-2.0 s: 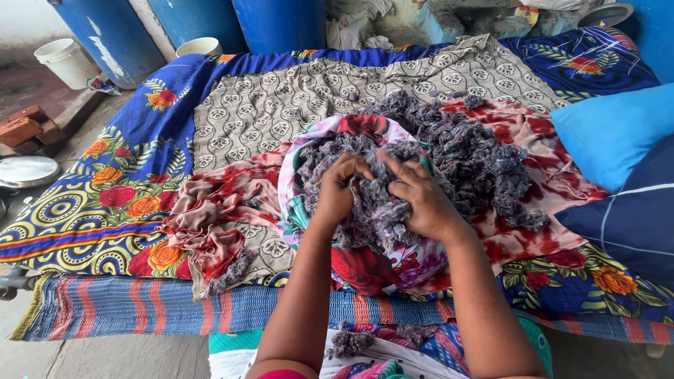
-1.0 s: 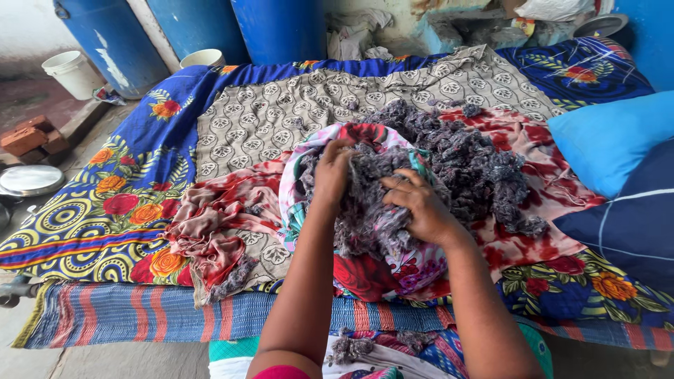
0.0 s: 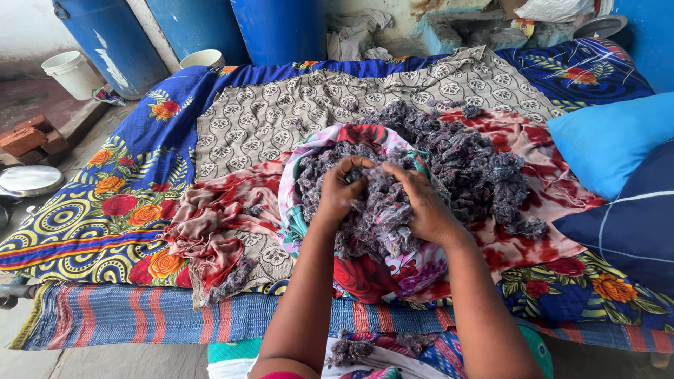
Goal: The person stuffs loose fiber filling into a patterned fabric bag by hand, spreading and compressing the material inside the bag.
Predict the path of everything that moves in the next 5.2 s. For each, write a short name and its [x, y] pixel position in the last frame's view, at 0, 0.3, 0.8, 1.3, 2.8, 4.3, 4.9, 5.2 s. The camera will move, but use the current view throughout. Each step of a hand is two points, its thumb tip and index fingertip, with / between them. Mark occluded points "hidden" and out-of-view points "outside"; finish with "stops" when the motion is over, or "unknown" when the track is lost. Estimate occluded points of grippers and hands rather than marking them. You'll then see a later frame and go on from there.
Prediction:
left hand: [366, 182]/[369, 167] [361, 182]/[361, 175] [377, 184]/[372, 162] [354, 174]/[342, 164] [357, 187]/[351, 171] [376, 208]/[371, 170] [366, 200]/[371, 157] [376, 211]/[385, 160]
right hand: [394, 213]/[388, 168] [405, 204]/[389, 179] [389, 198]/[396, 167] [397, 201]/[393, 167] [391, 197]/[386, 184] [395, 196]/[391, 190] [398, 187]/[398, 185] [392, 193]/[383, 185]

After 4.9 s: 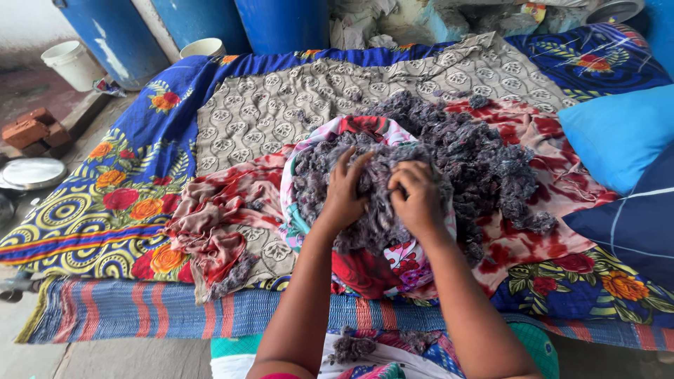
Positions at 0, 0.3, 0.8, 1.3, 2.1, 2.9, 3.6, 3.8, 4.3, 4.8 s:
floral patterned fabric bag: [369, 208] [369, 208] [369, 208] [369, 208] [369, 208] [369, 208] [365, 218] [363, 221] [368, 233] [377, 219]
left hand: [364, 199]/[368, 155] [374, 210]/[383, 158] [360, 200]/[362, 169] [339, 181]/[335, 163] [349, 185]/[350, 162] [366, 194]/[363, 156] [358, 199]/[350, 163] [370, 202]/[367, 166] [407, 199]/[430, 185] [395, 226]/[412, 196]
right hand: [396, 186]/[396, 184] [390, 192]/[380, 184] [395, 194]/[402, 148] [411, 182]/[409, 168] [429, 183]/[430, 162] [417, 169]/[415, 152] [433, 180]/[438, 182] [455, 165]/[453, 172] [508, 161]/[503, 158] [511, 171]/[506, 173]

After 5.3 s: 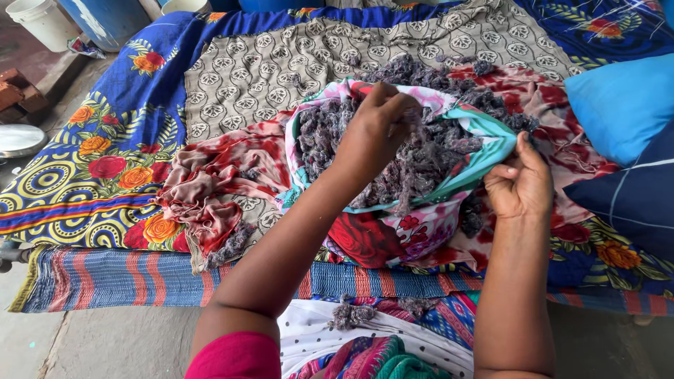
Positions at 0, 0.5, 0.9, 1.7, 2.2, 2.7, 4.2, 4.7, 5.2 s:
floral patterned fabric bag: [388, 177] [401, 171] [397, 171] [390, 169] [386, 178] [391, 190] stops
gray-purple fiber filling: [388, 153] [388, 147] [387, 147] [366, 152] [377, 146] stops
left hand: [406, 131]/[415, 108] [399, 185]/[442, 175] [437, 132]/[456, 104] [437, 180]/[448, 152] [413, 168]/[412, 159] [427, 145]/[426, 127] [395, 112]/[395, 110] [398, 111]/[394, 102] [394, 115]/[393, 106]
right hand: [527, 133]/[522, 134] [551, 133]/[540, 137] [542, 132]/[535, 133] [431, 139]/[428, 132] [415, 148]/[411, 142] [411, 160]/[416, 152] [392, 115]/[380, 97] [395, 117]/[392, 112] [393, 120]/[390, 116]

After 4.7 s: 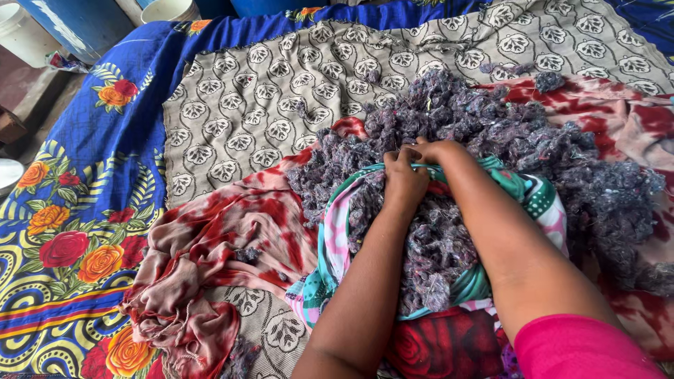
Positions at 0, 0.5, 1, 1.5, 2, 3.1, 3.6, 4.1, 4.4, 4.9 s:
floral patterned fabric bag: [430, 268] [426, 267] [427, 267] [408, 262] [418, 264] [447, 314] stops
clump of gray-purple fiber: [432, 116] [425, 116] [425, 114] [449, 142] [466, 229] [450, 282] [457, 275] [469, 294] [484, 287] [489, 298]
left hand: [422, 166]/[416, 155] [416, 170]/[413, 158] [414, 170]/[414, 161] [413, 186]/[413, 166] [422, 204]/[425, 182] [368, 200]/[366, 190] [430, 230]/[403, 199] [428, 247]/[409, 193] [458, 238]/[438, 198] [444, 286]/[432, 229]
right hand: [412, 160]/[408, 152] [409, 159]/[404, 153] [427, 150]/[435, 116] [449, 170]/[461, 135] [461, 275]/[466, 234] [462, 310]/[449, 271] [464, 317]/[453, 286] [470, 321]/[459, 286] [471, 323]/[459, 287] [481, 284]/[485, 262]

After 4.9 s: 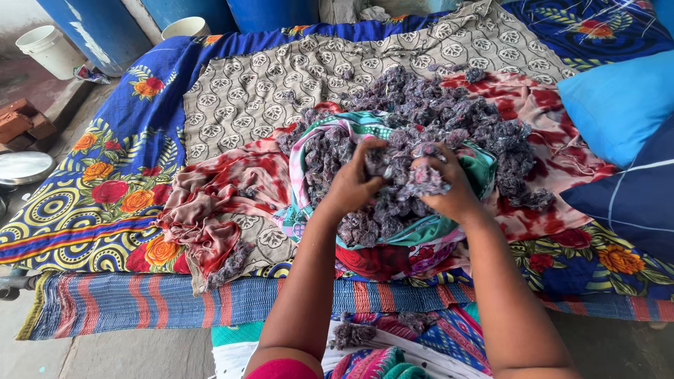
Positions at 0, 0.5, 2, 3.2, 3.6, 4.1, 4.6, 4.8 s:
clump of gray-purple fiber: [405, 172] [400, 172] [428, 169] [401, 170] [405, 172] [397, 169] [404, 177] [400, 175]
left hand: [386, 183]/[380, 147] [363, 176]/[357, 153] [376, 188]/[375, 164] [369, 162]/[367, 165] [396, 171]/[394, 136] [368, 162]/[362, 155] [392, 174]/[397, 151] [375, 166]/[373, 153]
right hand: [415, 188]/[415, 168] [421, 179]/[422, 163] [437, 161]/[450, 141] [413, 165]/[432, 126] [417, 179]/[420, 140] [423, 170]/[421, 135] [416, 179]/[415, 151] [423, 175]/[419, 159]

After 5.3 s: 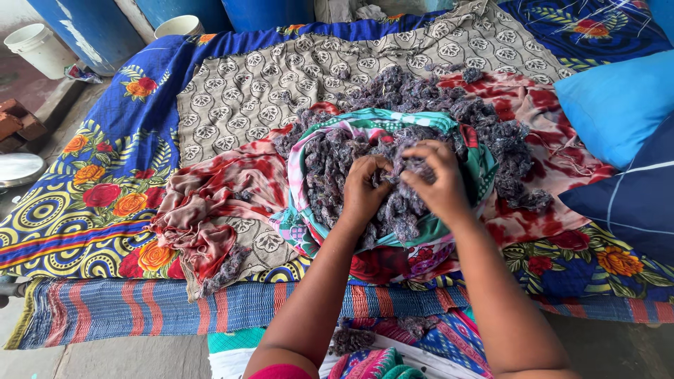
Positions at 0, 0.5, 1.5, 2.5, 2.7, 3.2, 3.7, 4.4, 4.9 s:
left hand: [386, 184]/[386, 170] [387, 192]/[388, 178] [386, 174]/[379, 165] [386, 178]/[387, 166] [397, 175]/[385, 170] [389, 178]/[382, 172] [391, 180]/[383, 174] [384, 175]/[382, 166] [373, 159]/[381, 131]
right hand: [404, 175]/[409, 155] [414, 175]/[405, 161] [428, 174]/[432, 150] [428, 165]/[425, 157] [412, 176]/[407, 168] [434, 161]/[432, 147] [437, 162]/[438, 156] [436, 159]/[437, 151] [406, 182]/[403, 162]

